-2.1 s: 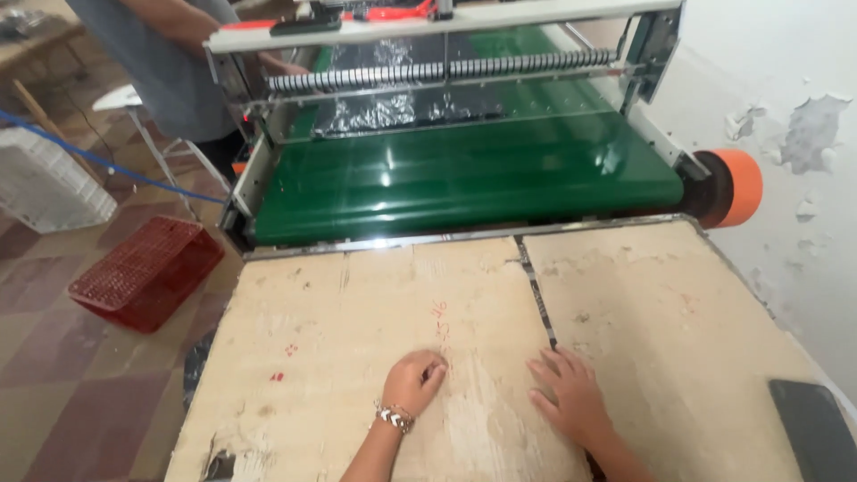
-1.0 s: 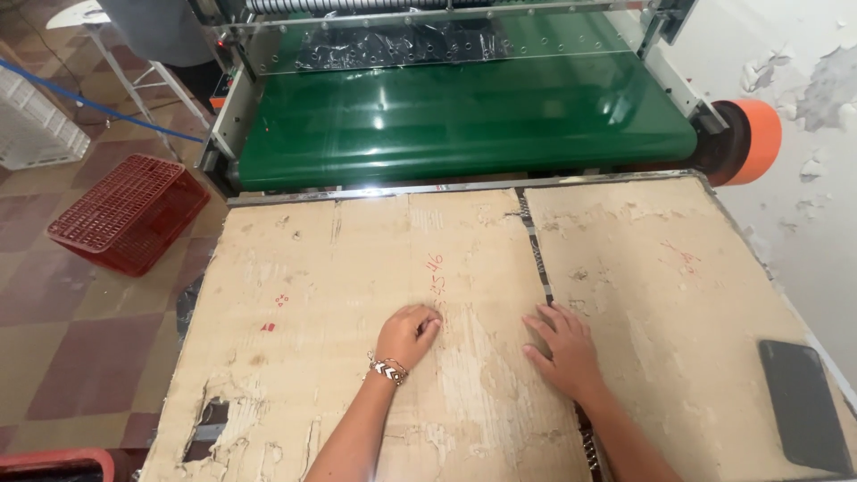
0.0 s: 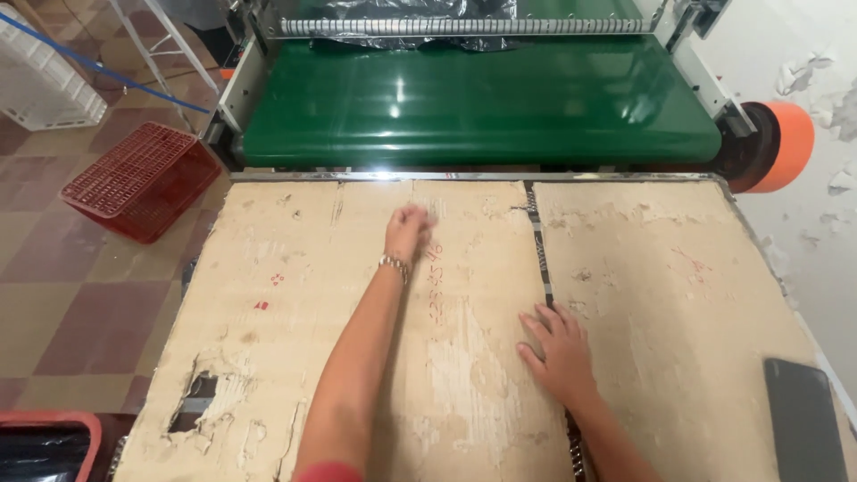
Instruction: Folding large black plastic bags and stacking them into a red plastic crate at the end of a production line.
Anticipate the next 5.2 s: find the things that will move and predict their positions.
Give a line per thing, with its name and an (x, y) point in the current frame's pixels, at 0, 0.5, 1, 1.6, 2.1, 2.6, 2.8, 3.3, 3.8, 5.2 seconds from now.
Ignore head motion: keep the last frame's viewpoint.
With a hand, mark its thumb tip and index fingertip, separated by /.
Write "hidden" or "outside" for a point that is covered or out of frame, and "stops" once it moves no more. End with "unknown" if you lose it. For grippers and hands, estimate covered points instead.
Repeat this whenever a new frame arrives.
black plastic bags: (418, 24) (418, 24) (418, 153) (410, 464) outside outside outside outside outside outside
left hand: (423, 213)/(424, 212) (417, 161)/(423, 168) (402, 181)/(391, 195) outside/(355, 481) outside outside outside outside outside outside
right hand: (521, 345)/(522, 317) (519, 346)/(521, 318) (543, 324)/(553, 300) (622, 443)/(643, 403) outside outside outside outside outside outside

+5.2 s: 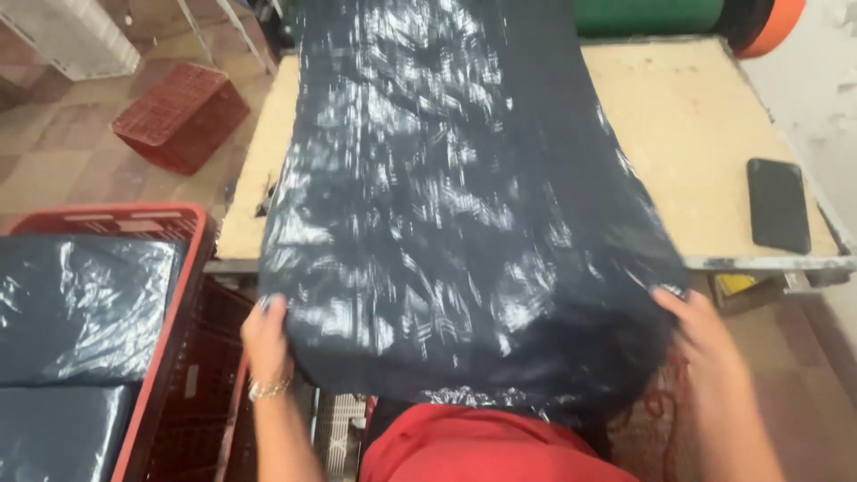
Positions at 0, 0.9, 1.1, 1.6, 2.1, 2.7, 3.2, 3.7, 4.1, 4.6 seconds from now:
black plastic bags: (462, 201) (447, 74) (450, 93) (448, 121) (445, 121) (453, 119) (451, 133) (438, 128) (452, 119) (457, 163)
left hand: (279, 300)/(287, 301) (287, 112)/(264, 130) (297, 187)/(282, 216) (290, 224)/(274, 226) (369, 224)/(338, 192) (417, 159)/(405, 125) (442, 105)/(438, 84) (443, 101)/(437, 82) (366, 52)/(392, 68) (310, 78)/(307, 83)
right hand: (657, 294)/(656, 282) (648, 98)/(641, 111) (630, 180)/(634, 200) (632, 229)/(652, 224) (557, 229)/(572, 185) (492, 163)/(509, 124) (450, 107)/(453, 79) (556, 36)/(590, 31) (567, 40)/(576, 31) (612, 106)/(590, 107)

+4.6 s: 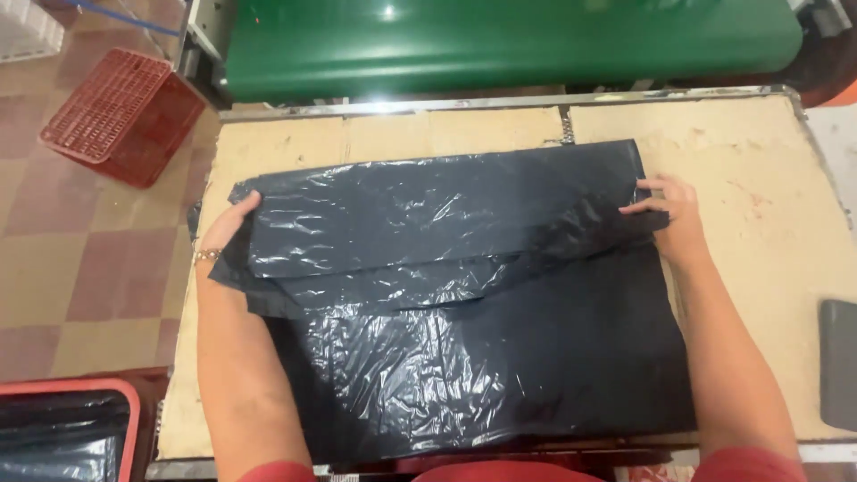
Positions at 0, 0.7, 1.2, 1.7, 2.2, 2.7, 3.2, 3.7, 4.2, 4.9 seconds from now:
black plastic bags: (455, 295) (450, 303) (445, 301) (455, 255) (462, 313) (458, 324) (465, 312) (462, 311) (465, 316) (562, 327)
left hand: (255, 189)/(254, 185) (415, 193)/(408, 162) (299, 190)/(291, 167) (218, 162)/(219, 162) (250, 388)/(262, 385) (465, 381)/(457, 335) (379, 325)/(341, 289) (370, 292)/(326, 252) (348, 400)/(344, 397) (453, 329)/(442, 334)
right hand: (652, 210)/(624, 211) (482, 196)/(482, 170) (579, 170)/(589, 142) (692, 127)/(687, 127) (698, 360)/(681, 365) (467, 379)/(465, 333) (526, 300)/(555, 256) (551, 261)/(577, 223) (428, 425)/(422, 368) (617, 389)/(565, 382)

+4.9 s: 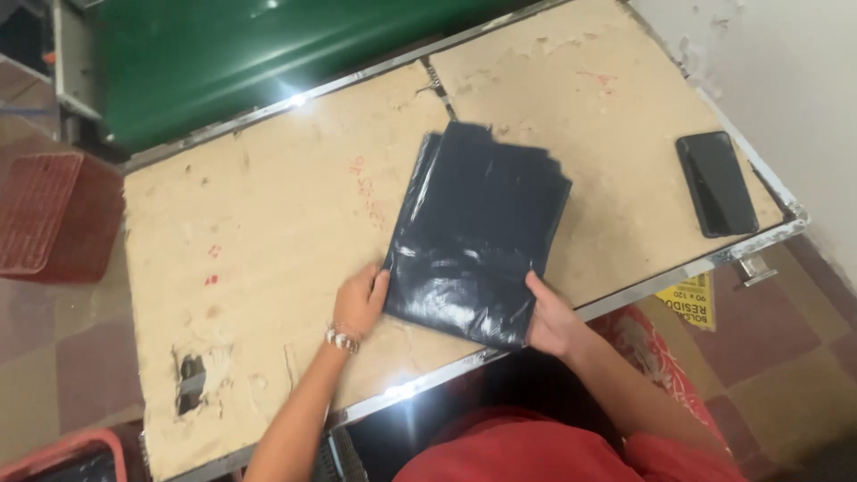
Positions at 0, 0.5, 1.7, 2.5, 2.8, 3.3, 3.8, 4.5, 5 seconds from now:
black plastic bags: (475, 238) (463, 244) (469, 243) (182, 374) outside outside outside outside outside
left hand: (387, 275)/(383, 285) (443, 175)/(447, 144) (440, 147)/(407, 135) outside outside outside outside outside (37, 428)/(17, 440)
right hand: (532, 270)/(494, 283) (514, 182)/(537, 125) (460, 270)/(449, 211) (326, 308)/(316, 269) outside outside outside outside (427, 230)/(424, 202)

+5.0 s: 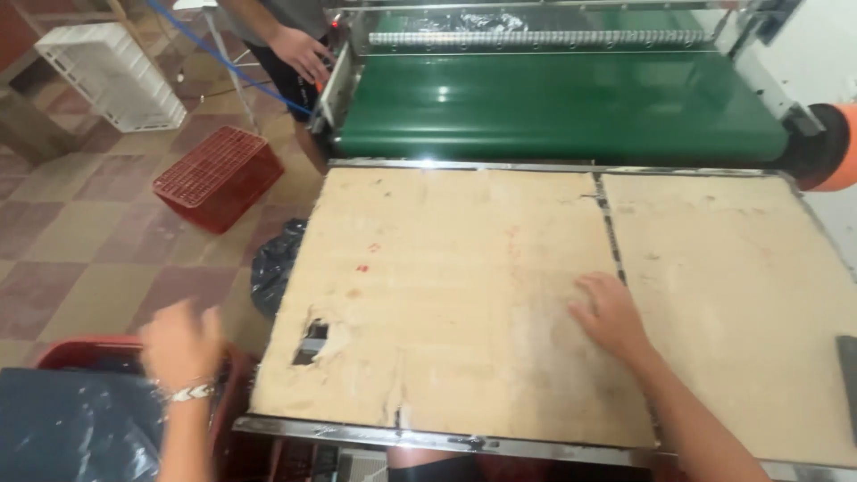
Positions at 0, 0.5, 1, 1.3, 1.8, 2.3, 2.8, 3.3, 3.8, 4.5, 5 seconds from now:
black plastic bags: (475, 23) (475, 23) (475, 23) (488, 140) (422, 301) (489, 312) (484, 244) (493, 247) (491, 274) stops
left hand: (207, 315)/(190, 316) (497, 187)/(497, 193) (461, 148)/(462, 158) (467, 167)/(458, 179) (364, 357)/(354, 363) (328, 284)/(274, 306) (365, 284)/(334, 286) (332, 336)/(322, 348) (321, 366)/(315, 371) (509, 418)/(506, 373) (372, 351)/(342, 319)
right hand: (566, 306)/(572, 281) (603, 299)/(610, 281) (601, 299)/(608, 282) (644, 283)/(650, 266) (691, 369)/(679, 363) (799, 462)/(778, 439) (665, 275)/(680, 268) (723, 366)/(742, 342) (705, 384)/(735, 372) (507, 434)/(512, 384) (635, 371)/(669, 330)

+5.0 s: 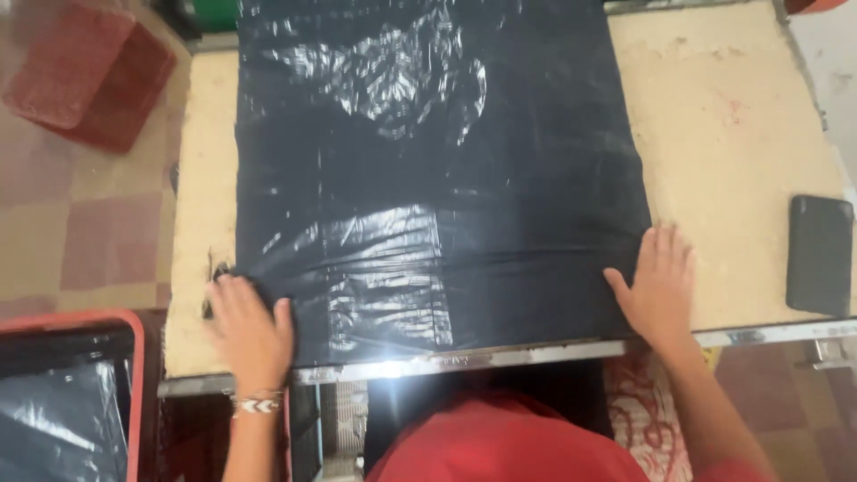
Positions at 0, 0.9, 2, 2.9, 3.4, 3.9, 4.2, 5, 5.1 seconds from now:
black plastic bags: (435, 174) (425, 164) (446, 156) (441, 207) (434, 214) (437, 223) (446, 230) (426, 201) (426, 205)
left hand: (301, 299)/(257, 270) (329, 121)/(306, 89) (270, 39)/(326, 59) (250, 127)/(236, 104) (415, 152)/(393, 113) (379, 116)/(365, 85) (284, 124)/(284, 107) (230, 242)/(238, 250) (247, 259)/(249, 266)
right hand: (589, 275)/(627, 226) (509, 105)/(531, 71) (605, 26)/(618, 20) (627, 137)/(600, 127) (421, 151)/(426, 104) (464, 109)/(473, 78) (563, 94)/(561, 72) (628, 225)/(628, 227) (622, 234)/(622, 245)

